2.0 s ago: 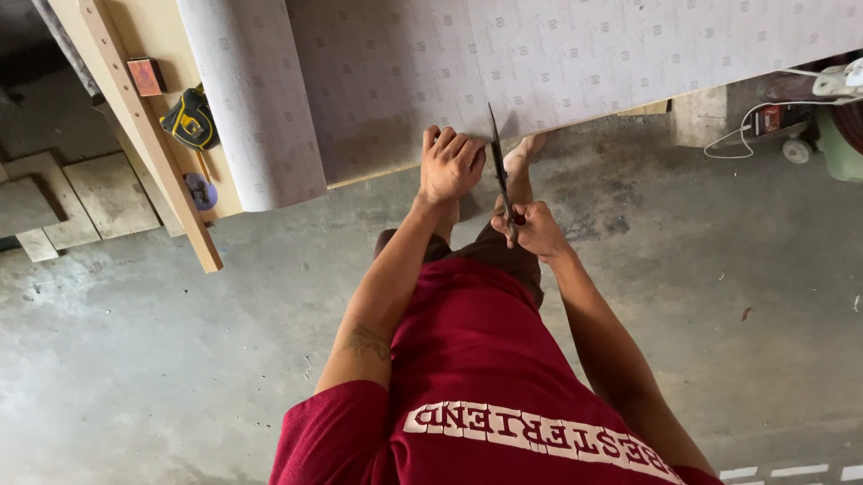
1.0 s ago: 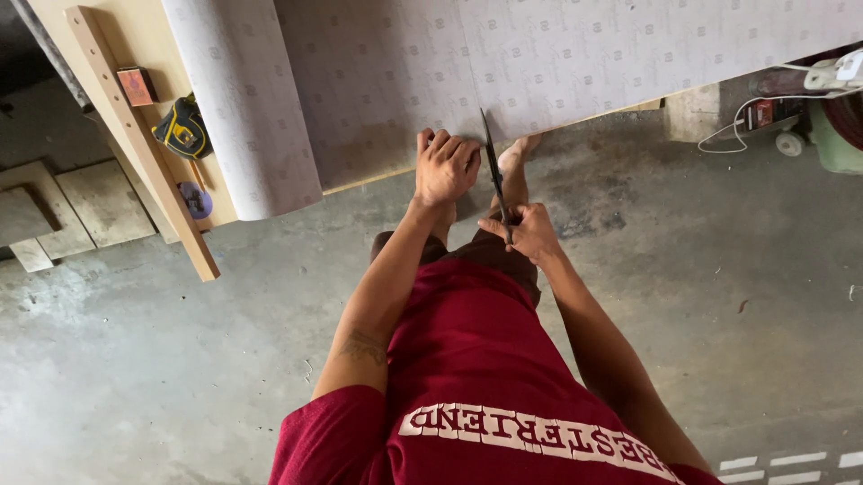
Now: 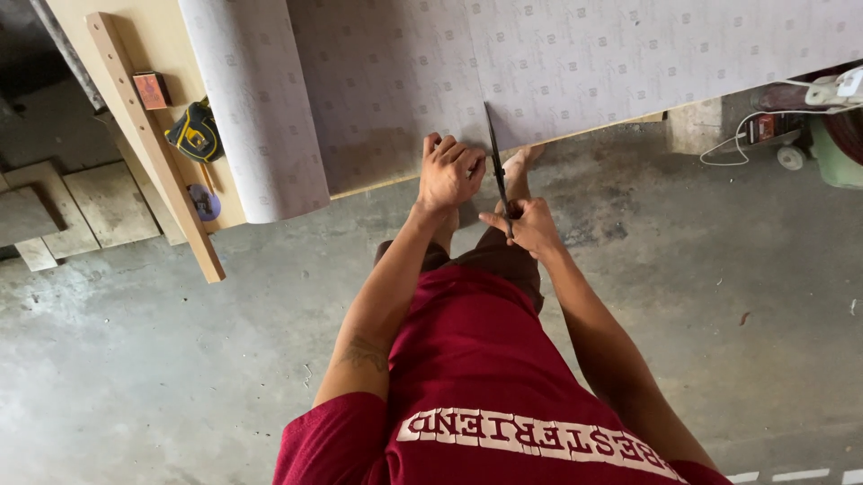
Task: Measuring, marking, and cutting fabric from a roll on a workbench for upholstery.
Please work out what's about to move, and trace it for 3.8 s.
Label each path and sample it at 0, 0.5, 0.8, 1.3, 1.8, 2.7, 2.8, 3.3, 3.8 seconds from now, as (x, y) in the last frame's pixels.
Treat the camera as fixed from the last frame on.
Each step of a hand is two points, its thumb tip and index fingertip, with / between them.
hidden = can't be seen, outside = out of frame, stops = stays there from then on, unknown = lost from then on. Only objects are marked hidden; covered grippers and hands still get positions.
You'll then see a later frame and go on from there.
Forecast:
black metal scissors: (499, 172) (496, 161) (496, 159) (493, 148) (492, 146) (491, 127) (491, 123) (490, 118) (487, 107)
right hand: (480, 218)/(507, 230) (480, 209)/(506, 220) (479, 204)/(509, 217) (473, 194)/(504, 203) (477, 192)/(498, 201) (480, 178)/(496, 185) (485, 172)/(497, 179) (480, 165)/(497, 175) (477, 150)/(492, 162)

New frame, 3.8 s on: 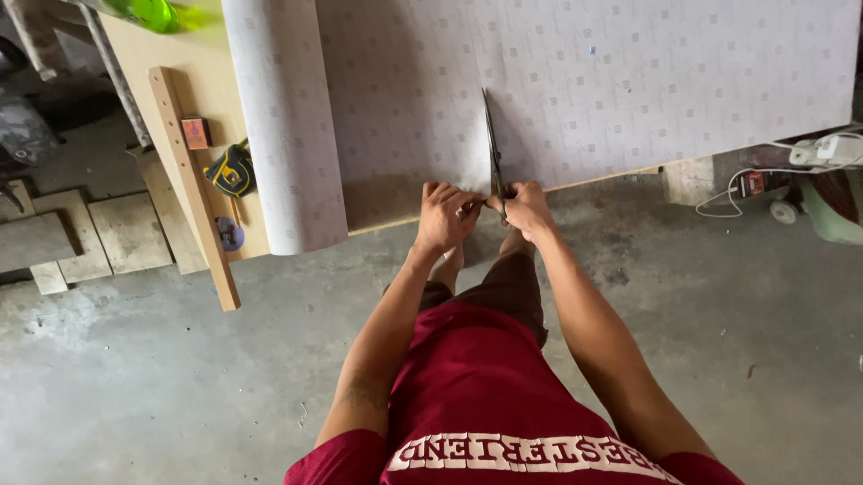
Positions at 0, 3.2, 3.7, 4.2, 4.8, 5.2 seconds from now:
black metal scissors: (495, 158) hidden hidden (505, 119) (495, 131) (488, 119)
left hand: (480, 198)/(479, 199) (398, 109)/(395, 96) (236, 30)/(245, 23) (480, 176)/(489, 181) (475, 180)/(476, 193) (473, 176)/(468, 198)

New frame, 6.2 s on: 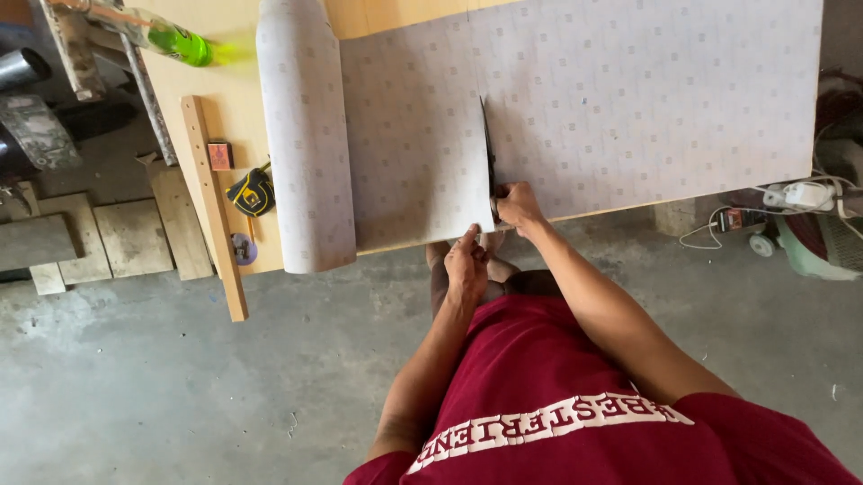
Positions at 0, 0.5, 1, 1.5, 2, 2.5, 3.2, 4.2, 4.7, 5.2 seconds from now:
black metal scissors: (491, 158) (488, 150) (488, 144) (486, 136) (485, 124) (484, 113) (483, 103) (481, 78) (481, 68) (478, 57)
right hand: (483, 196)/(489, 202) (482, 189)/(489, 194) (480, 182)/(488, 186) (480, 175)/(486, 176) (479, 163)/(486, 168) (476, 154)/(482, 159) (476, 140)/(484, 147) (479, 120)/(486, 121) (476, 112)/(485, 114) (466, 87)/(483, 101)

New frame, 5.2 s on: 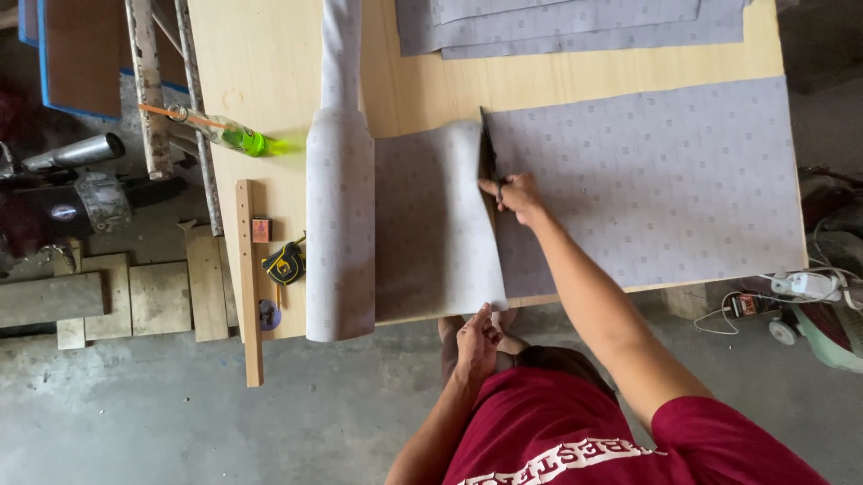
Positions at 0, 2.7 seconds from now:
black metal scissors: (489, 158) (397, 202)
left hand: (490, 304)/(485, 323) (415, 225)/(390, 222)

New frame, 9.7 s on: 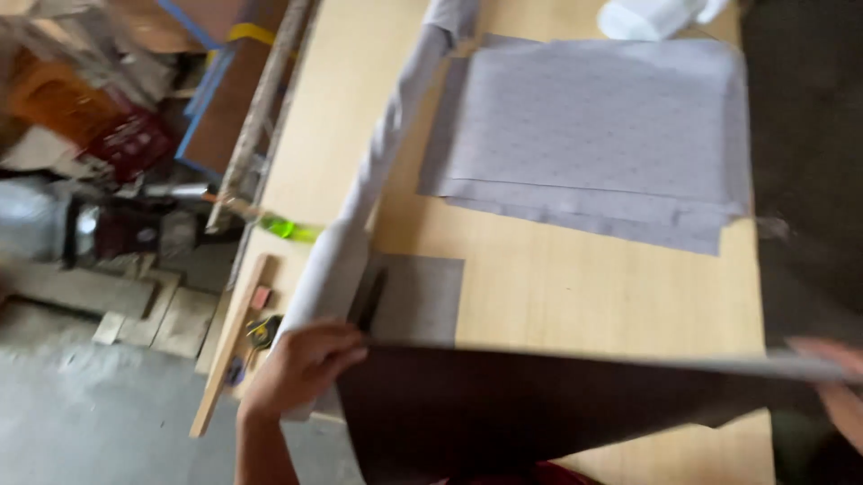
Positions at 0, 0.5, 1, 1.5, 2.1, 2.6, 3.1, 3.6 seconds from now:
black metal scissors: (374, 299) (374, 299) (374, 299) (374, 299) (374, 299) (355, 340) (197, 355) (260, 307)
cut grey-backed fabric panel: (573, 404) (642, 90) (575, 95) (566, 141) stops
roll of grey-backed fabric: (334, 269) (334, 269) (334, 269) (334, 269) (334, 269) (334, 269) (334, 269) (320, 291)
left hand: (364, 354)/(358, 350) (396, 46)/(416, 41) (427, 140)/(438, 124) (454, 367)/(445, 345) (389, 356)/(356, 349) (365, 369)/(362, 365) (230, 391)/(230, 387) (265, 334)/(263, 337)
right hand: (798, 353)/(777, 335) (800, 140)/(788, 120) (717, 161)/(720, 135) (534, 398)/(535, 404) (593, 319)/(591, 325) (474, 402)/(476, 398) (424, 366)/(456, 349) (432, 347)/(440, 365)

